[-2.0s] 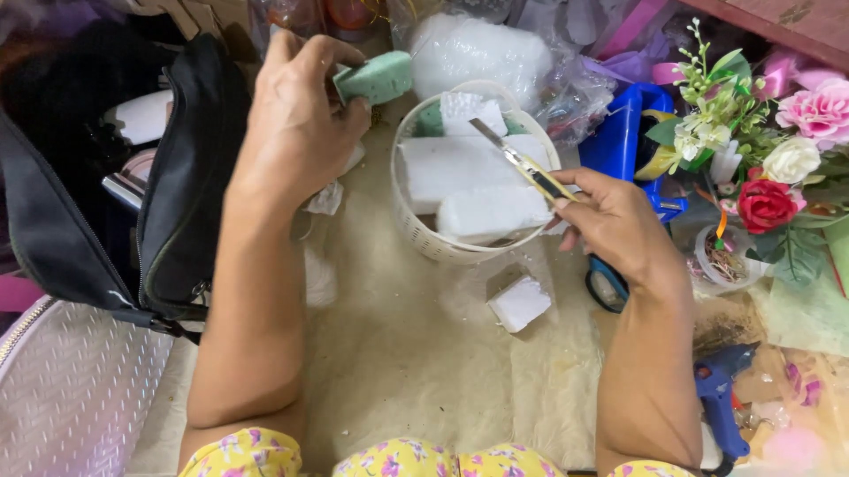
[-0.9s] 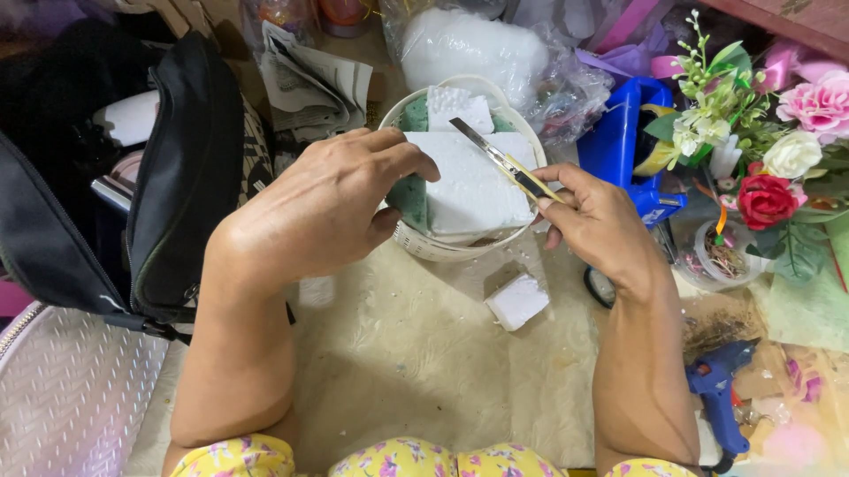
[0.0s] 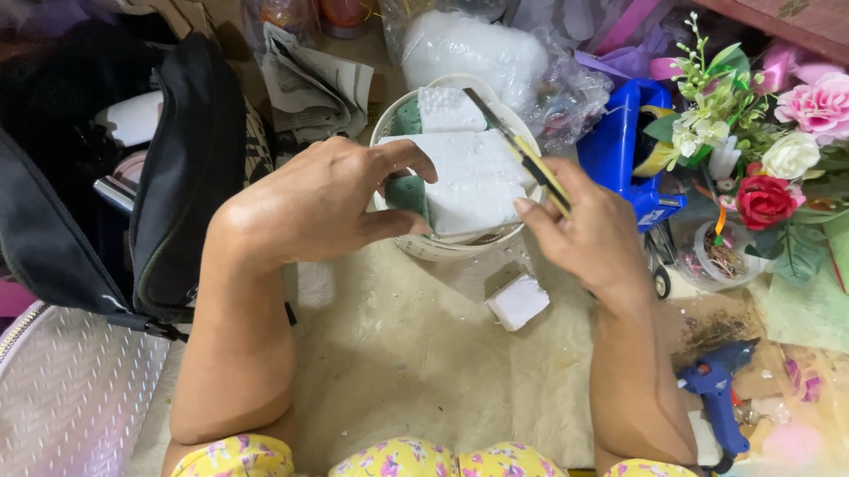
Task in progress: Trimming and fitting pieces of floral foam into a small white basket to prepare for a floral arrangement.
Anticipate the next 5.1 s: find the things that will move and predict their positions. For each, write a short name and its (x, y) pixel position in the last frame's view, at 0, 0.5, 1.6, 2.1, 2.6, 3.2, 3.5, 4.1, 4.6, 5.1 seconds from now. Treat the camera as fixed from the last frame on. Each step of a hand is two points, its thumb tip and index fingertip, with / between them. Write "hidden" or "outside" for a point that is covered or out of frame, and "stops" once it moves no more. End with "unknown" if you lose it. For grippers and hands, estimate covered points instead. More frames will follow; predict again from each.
yellow utility knife: (528, 162) (514, 155) (523, 151) (519, 150) (543, 132) (544, 136) (541, 145) (545, 162) (580, 147) (591, 211)
small white basket: (456, 172) (447, 171) (464, 179) (457, 176) (462, 176) (462, 176) (454, 169) (448, 198) stops
green floral foam piece: (406, 196) (417, 209) hidden hidden hidden hidden (411, 224) (511, 234) (520, 213) (520, 213)
left hand: (415, 230)/(424, 179) (421, 236)/(430, 194) (481, 132)/(450, 75) (458, 150)/(428, 96) (473, 138)/(470, 76) (458, 134)/(464, 70) (390, 143)/(388, 113) (388, 180)/(369, 140) (468, 220)/(441, 158) (525, 257)/(502, 163)
right hand: (520, 203)/(531, 175) (511, 197)/(522, 169) (530, 184)/(513, 175) (529, 182)/(514, 178) (551, 174)/(538, 160) (550, 176)/(545, 176) (540, 175)/(531, 176) (545, 195)/(537, 204) (578, 185)/(561, 182) (586, 232)/(570, 226)

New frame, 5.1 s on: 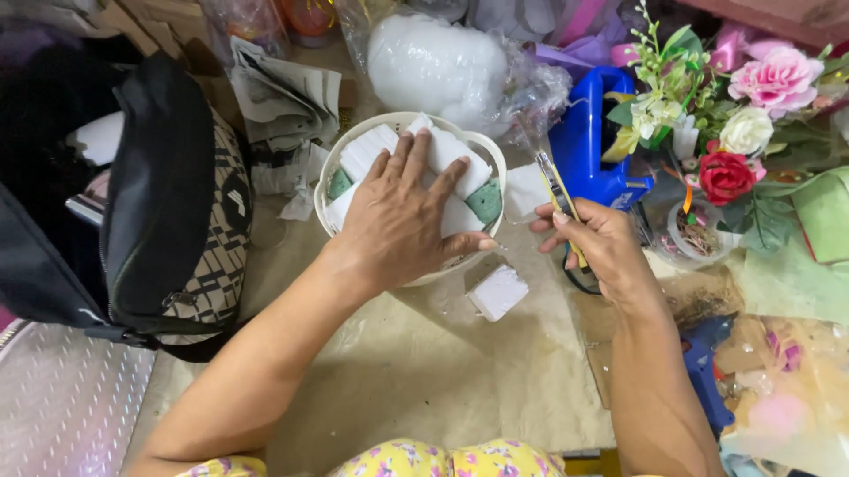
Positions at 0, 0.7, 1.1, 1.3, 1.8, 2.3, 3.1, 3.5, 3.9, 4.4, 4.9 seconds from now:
yellow utility knife: (557, 196) (548, 202) (557, 194) (559, 200) (586, 175) (495, 202) (476, 191) (486, 196) (492, 189) (481, 192) (477, 187)
small white foam block: (497, 291) (497, 291) (497, 291) (499, 285) (524, 257) (419, 185) (413, 182) stops
left hand: (492, 245)/(465, 155) (495, 229)/(463, 158) (519, 269)/(510, 234) (531, 363)/(522, 312) (489, 295)/(515, 257) (420, 220)/(403, 181) (422, 191)/(396, 153) (400, 190)/(399, 161) (390, 196)/(409, 165) (392, 193)/(411, 164) (388, 187)/(411, 161)
right hand: (554, 217)/(540, 213) (546, 225)/(532, 219) (557, 222)/(542, 212) (558, 224)/(543, 213) (581, 216)/(568, 202) (530, 244)/(514, 190) (513, 228)/(495, 181) (521, 232)/(530, 221) (528, 220)/(533, 214) (522, 224)/(530, 228) (517, 214)/(523, 220)

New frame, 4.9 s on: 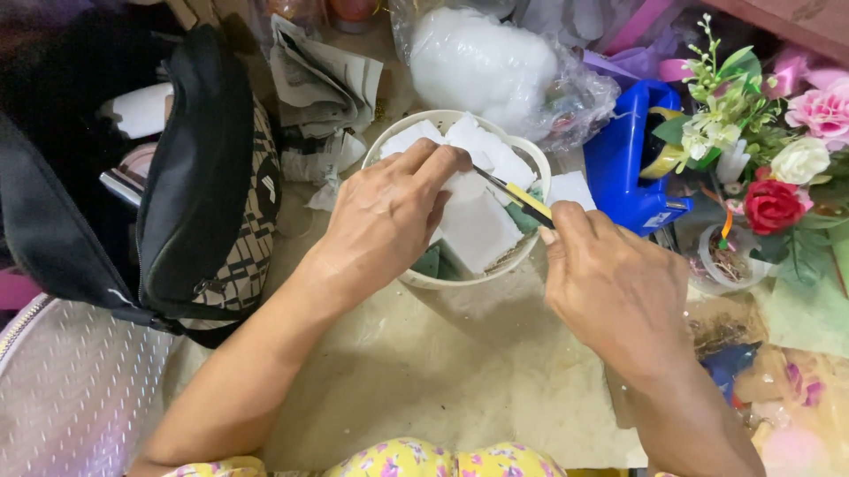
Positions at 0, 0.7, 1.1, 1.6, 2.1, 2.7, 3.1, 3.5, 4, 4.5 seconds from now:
yellow utility knife: (523, 197) (517, 211) (508, 213) (519, 218) (532, 216) (625, 240) (657, 221) (644, 222) stops
small white foam block: (464, 184) (463, 181) (464, 182) (463, 188) (426, 153) (397, 146) (421, 203) stops
white foam offcut: hidden hidden hidden hidden (489, 165) (489, 191) (486, 240) (453, 271) (453, 277) hidden
left hand: (433, 190)/(461, 166) (438, 195)/(459, 166) (438, 195)/(458, 168) (438, 202)/(460, 167) (419, 165)/(428, 121) (504, 214)/(488, 193) (478, 247)/(507, 213) (438, 272)/(475, 266) (446, 276)/(462, 283) (446, 294)/(456, 289)
right hand: (563, 229)/(570, 236) (552, 250)/(561, 241) (544, 249)/(550, 244) (547, 246)/(556, 248) (566, 249)/(566, 263) (646, 278)/(638, 281) (680, 259)/(650, 263) (666, 259)/(639, 260) stops

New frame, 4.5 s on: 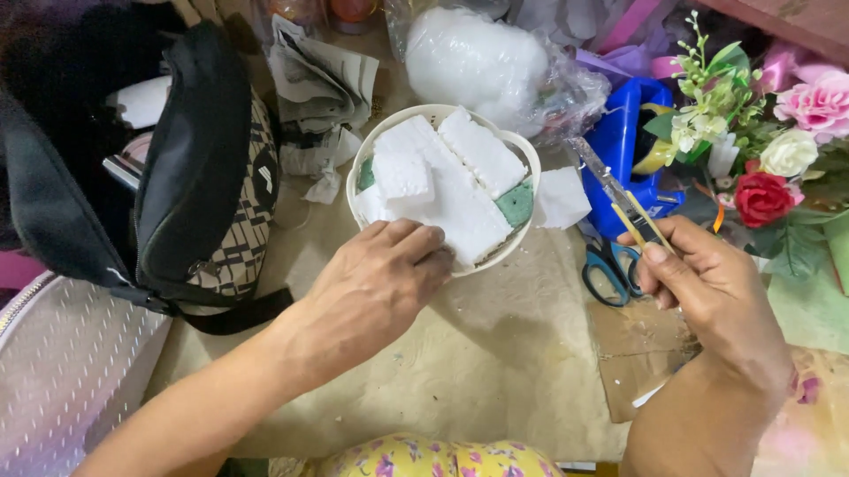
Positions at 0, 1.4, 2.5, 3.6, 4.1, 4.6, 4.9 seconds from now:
yellow utility knife: (630, 212) (605, 212) (539, 199) (515, 182) (507, 187) (489, 186) (492, 191)
small white foam block: (405, 178) (405, 178) (428, 160) (438, 164) (446, 167) stops
left hand: (434, 275)/(443, 271) (417, 268)/(437, 254) (435, 166)/(424, 143) (432, 177)/(439, 146) (432, 182)/(436, 156) stops
right hand: (650, 245)/(621, 244) (621, 235)/(595, 233) (565, 237)/(576, 228) (537, 215)/(548, 212) (534, 222)/(547, 227) (516, 219)/(530, 223) (518, 227)/(533, 231)

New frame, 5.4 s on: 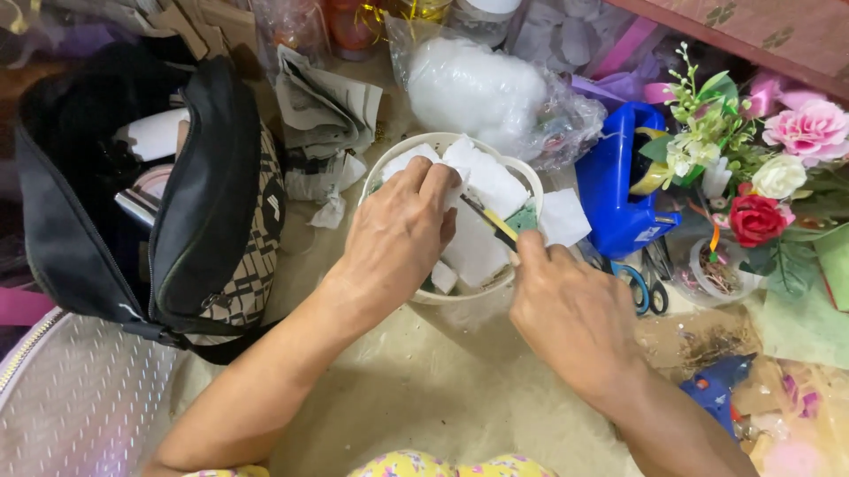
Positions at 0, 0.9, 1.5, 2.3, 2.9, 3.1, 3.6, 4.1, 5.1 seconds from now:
yellow utility knife: (496, 224) (509, 220) (564, 214) (589, 208) (599, 211) (601, 208) (604, 207) (611, 212) (572, 229)
small white foam block: (454, 199) (471, 248) (461, 266) (461, 266) (461, 266) (461, 266) (461, 266) (461, 266) (478, 231)
white foam offcut: hidden (462, 172) (462, 172) (453, 136) (449, 143) (448, 145) (444, 150) hidden hidden
left hand: (443, 211)/(446, 187) (457, 263)/(464, 229) (472, 239)/(483, 201) (453, 145)/(442, 131) (465, 138)/(434, 147) (466, 142)/(439, 147) (446, 141)/(440, 140) (449, 147)/(441, 149) (485, 258)/(457, 196)
right hand: (524, 256)/(536, 262) (537, 248)/(541, 253) (580, 240)/(567, 251) (607, 241)/(586, 242) (612, 236)/(592, 238) (615, 237)/(595, 240) (617, 236)/(596, 237) (623, 236)/(600, 238) (599, 262)/(596, 260)

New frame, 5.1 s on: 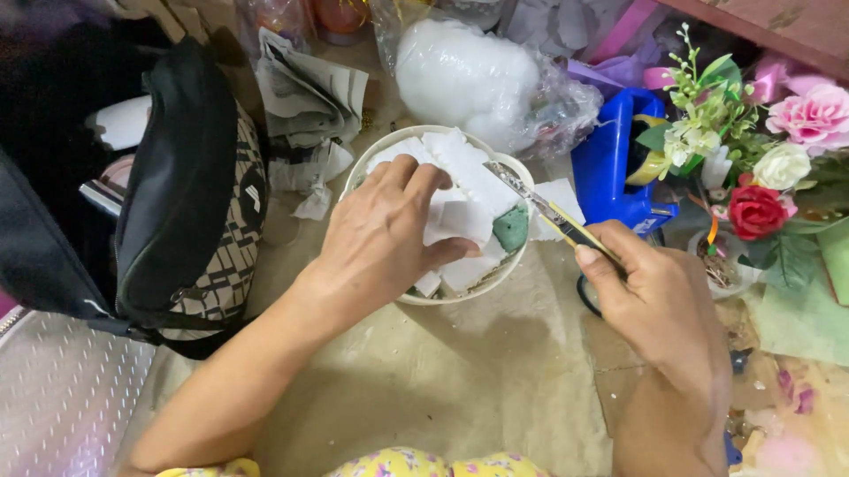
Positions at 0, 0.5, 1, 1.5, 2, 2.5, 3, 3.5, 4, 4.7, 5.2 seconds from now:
yellow utility knife: (560, 220) (523, 245) (517, 251) (506, 254) (511, 249) (634, 206) (592, 221) (583, 254) hidden hidden hidden
small white foam block: (460, 223) (465, 225) (468, 232) (462, 231) (455, 229) (555, 312) (560, 292) (564, 273) (564, 273) (564, 273) hidden
white foam offcut: hidden hidden hidden hidden hidden (463, 213) (463, 213) (398, 175) (356, 179) (366, 201) (354, 209)
left hand: (468, 250)/(439, 186) (456, 233)/(446, 210) (455, 238)/(447, 215) (452, 238)/(444, 215) (446, 239)/(439, 214) (539, 334)/(565, 310) (548, 299)/(567, 274) (403, 187)/(417, 159) (359, 193)/(359, 170) (366, 187)/(369, 181) (333, 187)/(340, 209)
right hand: (587, 254)/(585, 252) (561, 282)/(565, 273) (549, 293)/(555, 280) (551, 287)/(548, 279) (543, 283)/(532, 258) (650, 243)/(647, 231) (610, 236)/(613, 207) (596, 210)/(597, 171) (549, 193)/(537, 151) (517, 186)/(508, 144) (505, 189)/(497, 151)

